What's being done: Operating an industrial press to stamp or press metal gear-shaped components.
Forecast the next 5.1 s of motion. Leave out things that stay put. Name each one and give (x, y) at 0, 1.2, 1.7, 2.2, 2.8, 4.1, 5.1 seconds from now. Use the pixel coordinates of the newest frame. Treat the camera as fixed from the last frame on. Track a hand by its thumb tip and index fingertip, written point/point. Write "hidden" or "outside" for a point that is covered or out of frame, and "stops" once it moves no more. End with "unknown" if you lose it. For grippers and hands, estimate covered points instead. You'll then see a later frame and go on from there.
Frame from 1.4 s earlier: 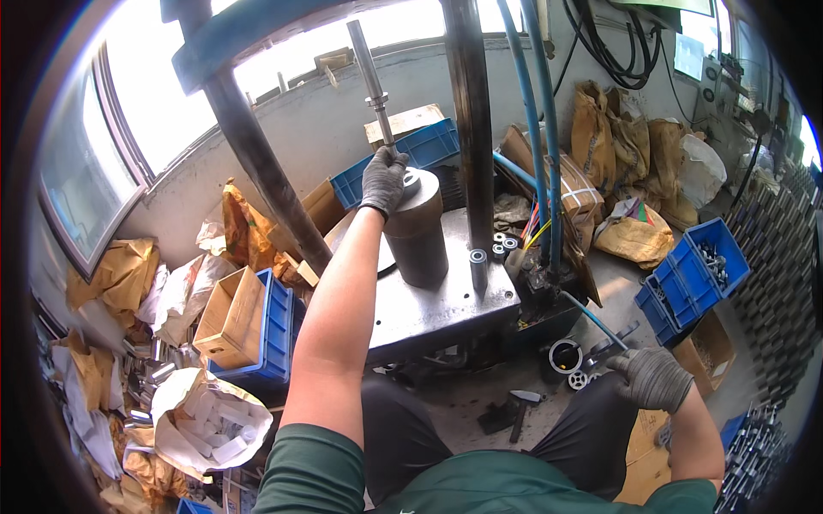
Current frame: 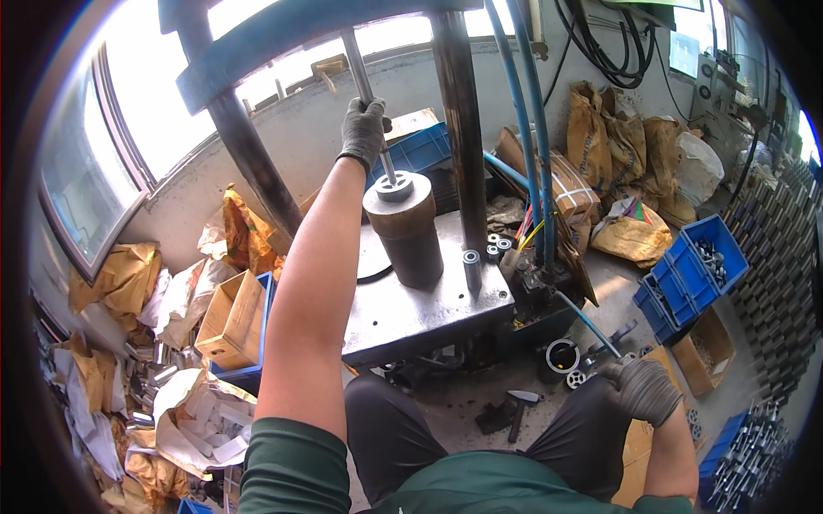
steel sleeve tube: (356, 64) (365, 81) (366, 87) (368, 91) (371, 103) (374, 111) (376, 114)
steel shaft with gear: (386, 161) (381, 138) (383, 137) (384, 138) (388, 156) (391, 163) (391, 165)
blue press lever with ball knob: (592, 326) (591, 262) (593, 332) (595, 331) (595, 329) (598, 323) (597, 321)
left hand: (380, 100)/(379, 105) (393, 147)/(398, 160) (396, 147)/(398, 159) (396, 149)/(399, 160) (381, 143)/(394, 152) (387, 157)/(399, 164) (388, 160)/(399, 166)
right hand: (607, 389)/(604, 375) (605, 193)/(601, 173) (607, 402)/(611, 399) (610, 396)/(609, 390) (611, 393)/(614, 390) (621, 390)/(618, 381) (619, 380)/(612, 370)

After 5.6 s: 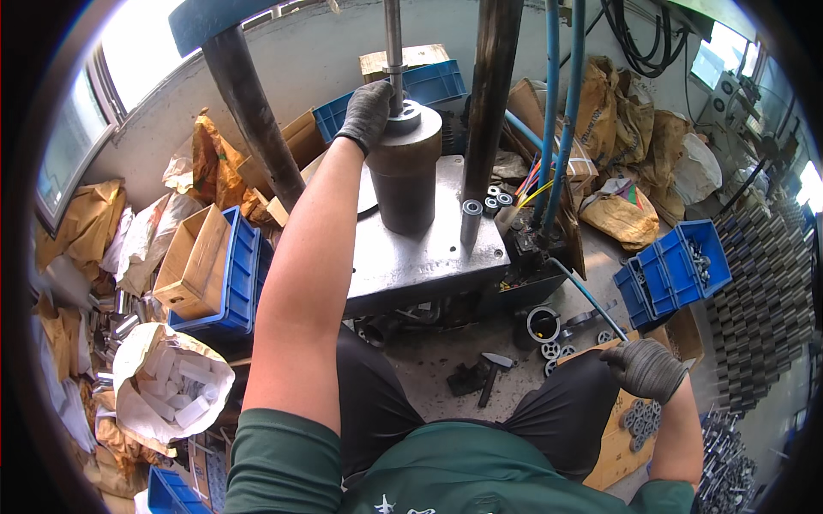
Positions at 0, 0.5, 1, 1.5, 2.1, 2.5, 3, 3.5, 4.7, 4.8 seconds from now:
steel sleeve tube: (392, 31) (390, 25) (351, 29) (360, 24) (392, 20) (392, 20) (392, 20) (392, 20) (390, 10) (388, 14)
steel shaft with gear: (396, 93) (396, 100) (364, 97) (367, 91) (397, 90) (397, 90) (397, 90) (397, 90) (394, 96) (393, 99)
blue press lever with ball knob: (590, 297) (603, 234) (599, 223) (603, 213) (602, 225) (606, 263) (611, 295) stops
small ball bearing: (472, 207) (472, 207) (472, 207) (472, 207) (462, 205) (473, 211) hidden hidden (485, 239) (482, 220)
left hand: (388, 90)/(401, 94) (401, 71)/(401, 88) (343, 76)/(360, 76) (350, 71)/(367, 78) (467, 223)/(469, 207) (474, 223)/(472, 211) (474, 329)/(475, 331) (461, 306)/(471, 310) (394, 42)/(391, 50) (399, 48)/(394, 59)
right hand: (615, 365)/(609, 356) (623, 157)/(636, 156) (606, 136)/(606, 138) (602, 133)/(596, 126) (626, 146)/(624, 144) (642, 222)/(642, 214) (477, 353)/(474, 323) (472, 337)/(469, 318) (479, 255)/(481, 244) (472, 237)/(473, 228)

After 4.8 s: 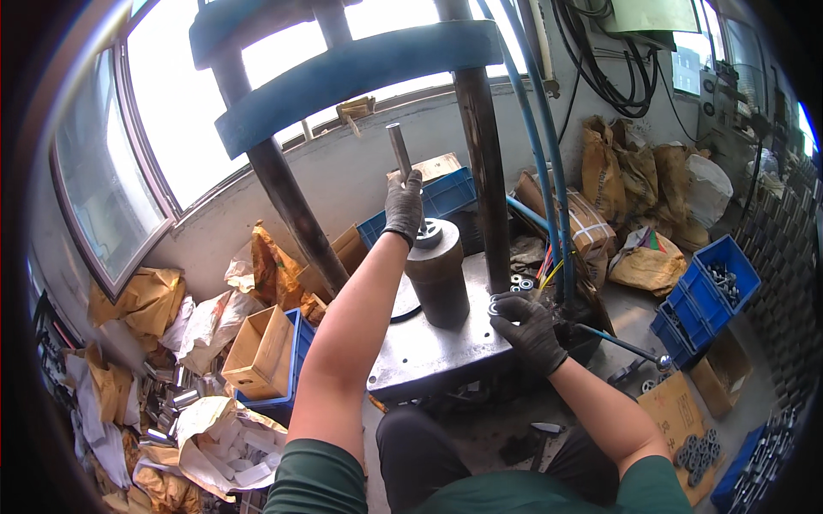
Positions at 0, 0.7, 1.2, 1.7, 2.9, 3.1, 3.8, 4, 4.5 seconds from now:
steel sleeve tube: (399, 148) (332, 144) (372, 128) (385, 116) (407, 111) stops
steel shaft with gear: (419, 216) (406, 197) (424, 199) (431, 194) stops
blue press lever with ball knob: (620, 343) (620, 343) (610, 338) (599, 292) (597, 333) (600, 335) (605, 343) (605, 342) (608, 348)
small ball bearing: (495, 308) (445, 237) stops
left hand: (415, 172)/(413, 180) (366, 164)/(387, 176) (392, 152)/(411, 170) (401, 143)/(420, 163) (419, 138)/(431, 161) stops
right hand: (493, 322)/(494, 315) (466, 273)/(461, 264) (635, 358)/(638, 348) (593, 212)/(602, 191) (621, 359)/(621, 339) (623, 366)/(623, 349) (637, 383)/(623, 370) (636, 382)/(624, 369) (633, 400)/(628, 391)

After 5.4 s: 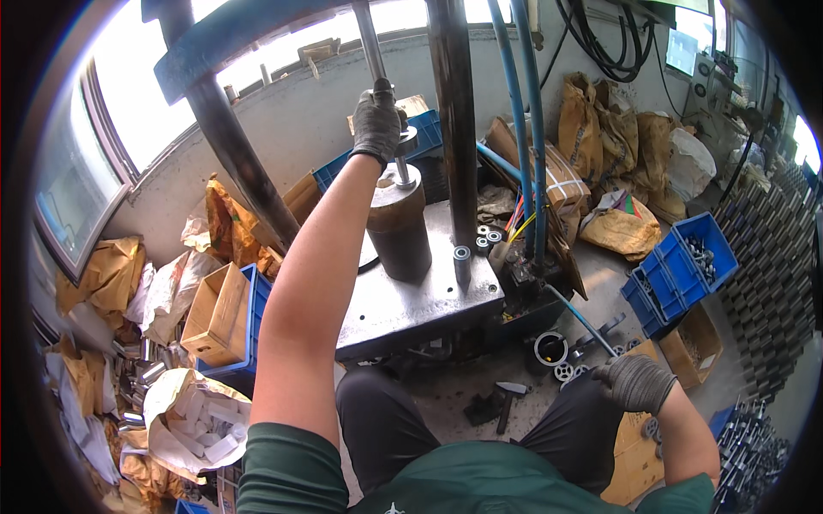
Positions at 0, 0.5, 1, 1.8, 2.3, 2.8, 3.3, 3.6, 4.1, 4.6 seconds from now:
steel sleeve tube: (369, 42) (370, 44) (372, 44) (371, 43) (369, 43) (371, 46) (373, 50) (376, 53) (378, 59) (335, 74)
blue press lever with ball knob: (583, 320) (579, 262) (579, 305) (583, 315) (583, 319) (583, 316) (582, 314) (582, 315) (582, 284) (575, 246)
left hand: (383, 76)/(392, 98) (384, 76)/(394, 100) (383, 81)/(394, 100) (383, 79)/(395, 100) (380, 79)/(396, 100) (382, 80)/(395, 100) (384, 80)/(395, 101) (385, 81)/(396, 101) (386, 79)/(396, 101) (352, 98)/(378, 115)
right hand: (606, 386)/(602, 374) (605, 194)/(603, 178) (609, 345)/(605, 329) (606, 379)/(599, 367) (607, 383)/(601, 371) (608, 383)/(603, 372) (608, 380)/(601, 368) (608, 379)/(601, 367) (618, 252)/(616, 239) (575, 152)/(591, 161)

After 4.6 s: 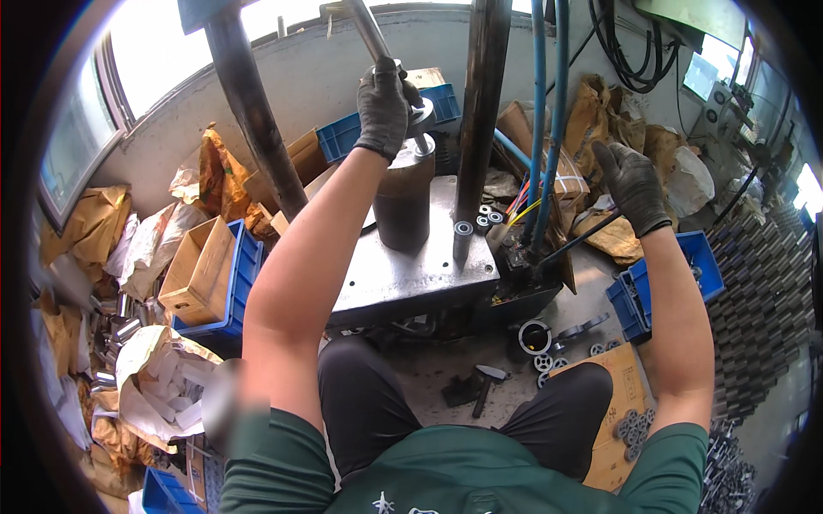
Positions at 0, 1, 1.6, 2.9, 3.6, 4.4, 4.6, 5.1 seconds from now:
steel sleeve tube: (366, 28) (388, 253) stops
steel shaft with gear: (410, 108) (449, 336) (524, 347) hidden hidden hidden hidden hidden
blue press lever with ball knob: (580, 238) (595, 302) stops
small ball bearing: (424, 149) (487, 387) hidden hidden hidden hidden hidden hidden
left hand: (381, 54)/(403, 77) (424, 291)/(441, 309) (461, 316)/(463, 310) (352, 291)/(357, 285) (281, 499)/(279, 501) outside outside outside
right hand: (595, 146)/(607, 159) (533, 347)/(528, 341) (547, 377)/(533, 362) outside (600, 328)/(599, 328) (572, 316)/(571, 318) (568, 315)/(568, 316) (524, 295)/(523, 288)

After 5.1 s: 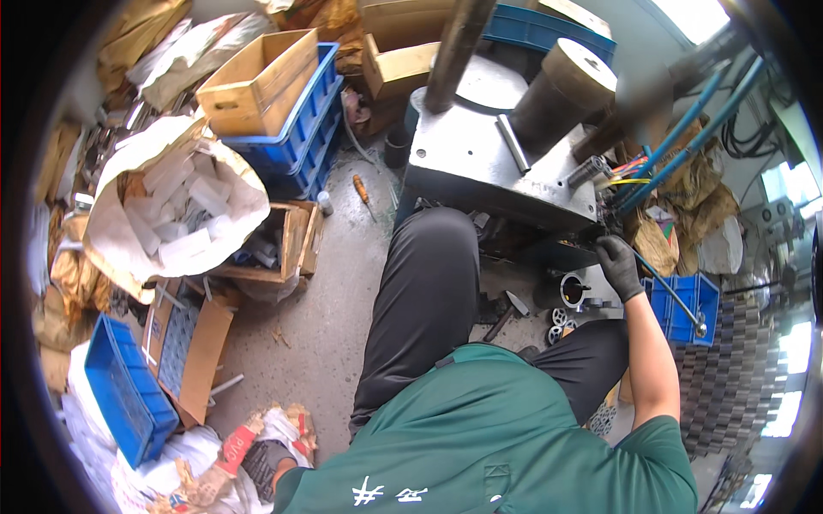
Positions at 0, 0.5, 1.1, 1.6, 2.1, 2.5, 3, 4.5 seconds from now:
stepped steel shaft: hidden hidden (371, 153) (506, 135) (574, 229) (570, 245) (622, 409) (607, 400)
small ball bearing: (599, 163) (589, 163) (607, 213) (616, 214) (639, 223) hidden hidden (609, 399)
left hand: (276, 436)/(273, 434) (269, 404)/(267, 399) (340, 193)/(354, 195) (465, 182)/(449, 204) (541, 241)/(534, 242) (537, 255)/(530, 256) (503, 289)/(502, 282) (459, 279)/(455, 270)
right hand: (598, 248)/(599, 242) (586, 176)/(592, 161) (605, 217)/(608, 210) (621, 217)/(620, 203) (645, 229)/(648, 215) (598, 237)/(583, 243) (639, 403)/(627, 405) (591, 399)/(590, 404)

